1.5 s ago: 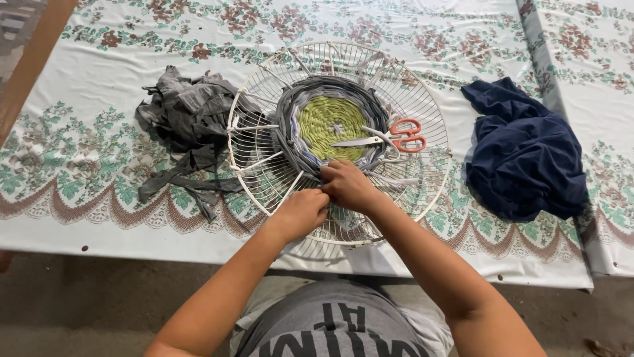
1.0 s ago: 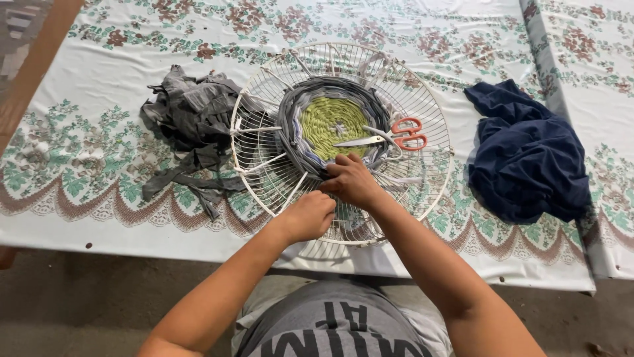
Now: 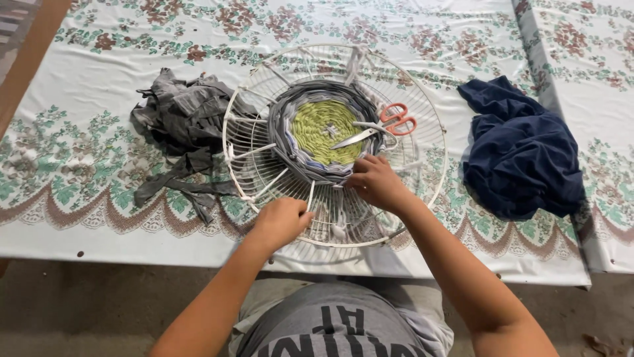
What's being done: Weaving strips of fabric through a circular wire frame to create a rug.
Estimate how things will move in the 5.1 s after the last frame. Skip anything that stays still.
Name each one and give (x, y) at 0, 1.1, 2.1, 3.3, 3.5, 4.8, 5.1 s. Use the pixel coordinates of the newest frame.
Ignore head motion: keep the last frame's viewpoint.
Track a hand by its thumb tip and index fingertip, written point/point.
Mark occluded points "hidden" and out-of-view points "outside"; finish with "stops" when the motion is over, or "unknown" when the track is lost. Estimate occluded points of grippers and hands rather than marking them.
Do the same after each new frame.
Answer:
thin white fabric strip: (310, 199) (323, 217) (324, 216) (336, 212) stops
left hand: (310, 217)/(301, 220) (317, 244)/(312, 240) (322, 245)/(317, 238) (342, 231)/(337, 233) (341, 229)/(339, 235) (338, 221)/(335, 222) (336, 219)/(333, 224)
right hand: (354, 187)/(351, 187) (327, 238)/(332, 239) (329, 236)/(333, 235) (345, 234)/(345, 235) (346, 235)/(346, 236) (353, 237)/(350, 231) (348, 242)/(347, 241)

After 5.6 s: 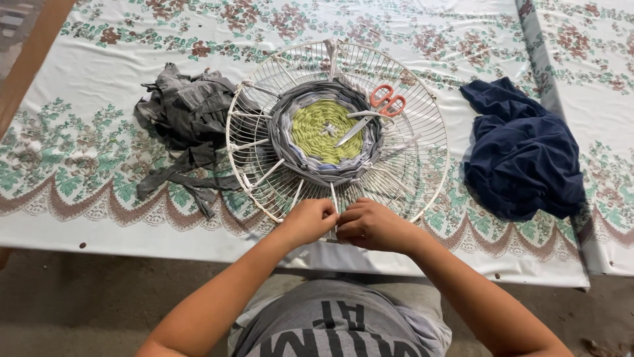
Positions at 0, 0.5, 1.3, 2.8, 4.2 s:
thin white fabric strip: (337, 211) (337, 211) (336, 217) (352, 223) (392, 229)
left hand: (335, 217)/(332, 221) (326, 245)/(323, 235) (332, 246)/(324, 242) (352, 237)/(351, 229) (388, 230)/(386, 229)
right hand: (337, 237)/(347, 239) (343, 249)/(346, 243) (346, 241)/(349, 239) (370, 239)/(366, 233) (401, 237)/(404, 237)

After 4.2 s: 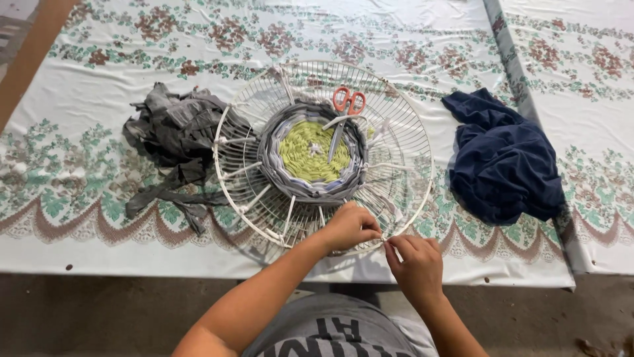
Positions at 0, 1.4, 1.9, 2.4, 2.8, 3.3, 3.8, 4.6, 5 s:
thin white fabric strip: (380, 236) (372, 242) (381, 238) (346, 245) (335, 230) (333, 228) (340, 225) (331, 223) (335, 229)
left hand: (376, 237)/(375, 236) (362, 251)/(358, 247) (380, 242)/(381, 235) (345, 250)/(342, 246) (337, 259)/(327, 249) (335, 258)/(332, 248) (339, 256)/(335, 247) (331, 258)/(322, 253) (334, 258)/(326, 255)
right hand: (388, 243)/(391, 243) (384, 243)/(393, 238) (389, 247)/(392, 240) (356, 258)/(355, 254) (352, 252)/(352, 250) (343, 240)/(347, 241) (346, 263)/(354, 265) (343, 255)/(345, 253) (346, 254)/(356, 254)

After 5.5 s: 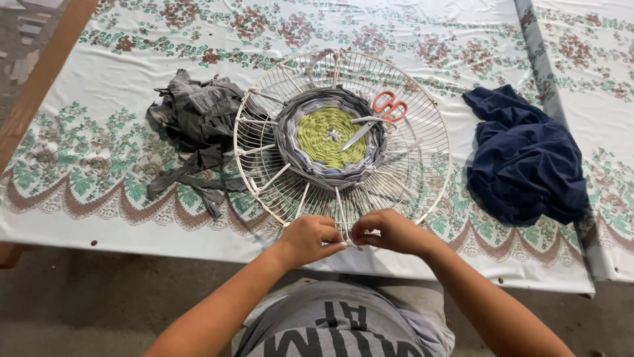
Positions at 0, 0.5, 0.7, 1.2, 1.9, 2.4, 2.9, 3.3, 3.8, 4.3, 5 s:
thin white fabric strip: (343, 220) (338, 218) (338, 215) (339, 216) (341, 215) (350, 219) (350, 220) (350, 220) (344, 223) (334, 216) (331, 198)
left hand: (343, 246)/(333, 244) (337, 244)/(329, 242) (336, 238)/(334, 236) (340, 243)/(337, 240) (342, 241)/(342, 239) (353, 240)/(346, 236) (348, 242)/(348, 234) (354, 240)/(347, 238) (339, 243)/(337, 238) (332, 218)/(319, 224) (335, 223)/(330, 225)
right hand: (356, 243)/(359, 239) (348, 241)/(351, 240) (342, 241)/(353, 239) (347, 245)/(358, 245) (348, 246)/(356, 243) (352, 245)/(359, 243) (355, 243)/(364, 246) (354, 245)/(367, 247) (355, 242)/(355, 242) (348, 233)/(346, 231) (328, 187)/(330, 192)

